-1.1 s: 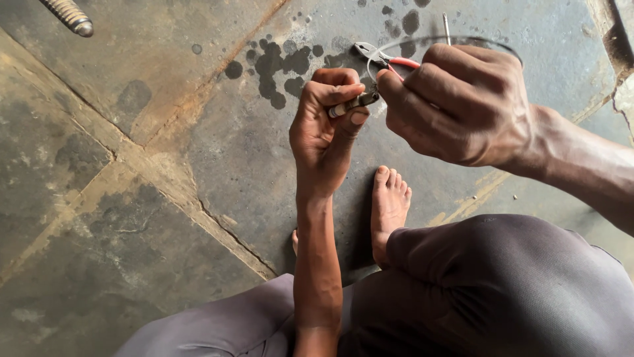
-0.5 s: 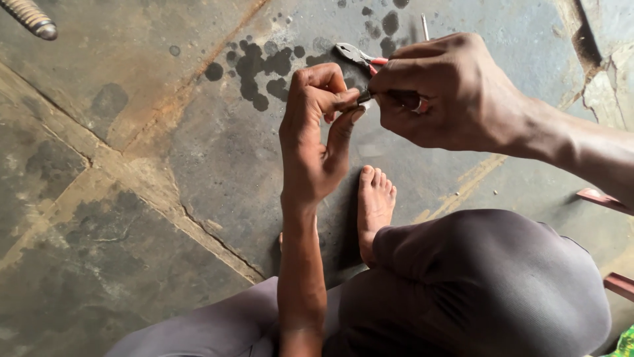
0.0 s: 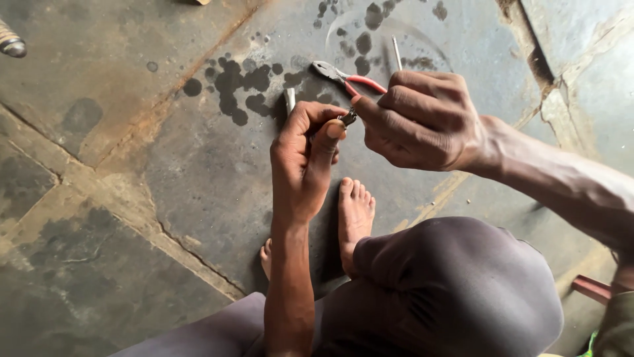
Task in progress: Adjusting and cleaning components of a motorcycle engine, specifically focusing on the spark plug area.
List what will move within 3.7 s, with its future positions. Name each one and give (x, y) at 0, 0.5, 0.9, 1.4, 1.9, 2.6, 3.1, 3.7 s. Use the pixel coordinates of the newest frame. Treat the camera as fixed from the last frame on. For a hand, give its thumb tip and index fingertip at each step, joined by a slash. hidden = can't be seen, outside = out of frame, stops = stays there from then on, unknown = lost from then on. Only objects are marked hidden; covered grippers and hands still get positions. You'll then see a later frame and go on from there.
spark plug: (344, 121) (348, 121) (340, 116) (338, 124) (339, 126) (323, 110) (326, 96) (318, 113)
thin curved wire: (381, 20) (333, 88) (352, 68) (380, 40) hidden hidden hidden (339, 93)
left hand: (341, 124)/(342, 119) (341, 116)/(340, 119) (354, 119)/(339, 107) (352, 124)/(343, 112) (353, 129)/(342, 118) (324, 106)/(327, 110) (327, 102)/(327, 97) (324, 110)/(317, 103)
right hand: (368, 109)/(358, 103) (368, 112)/(360, 104) (375, 114)/(366, 106) (371, 105)/(359, 97) (372, 115)/(362, 109) (382, 80)/(377, 83) (357, 82)/(362, 85) (356, 101)/(360, 101)

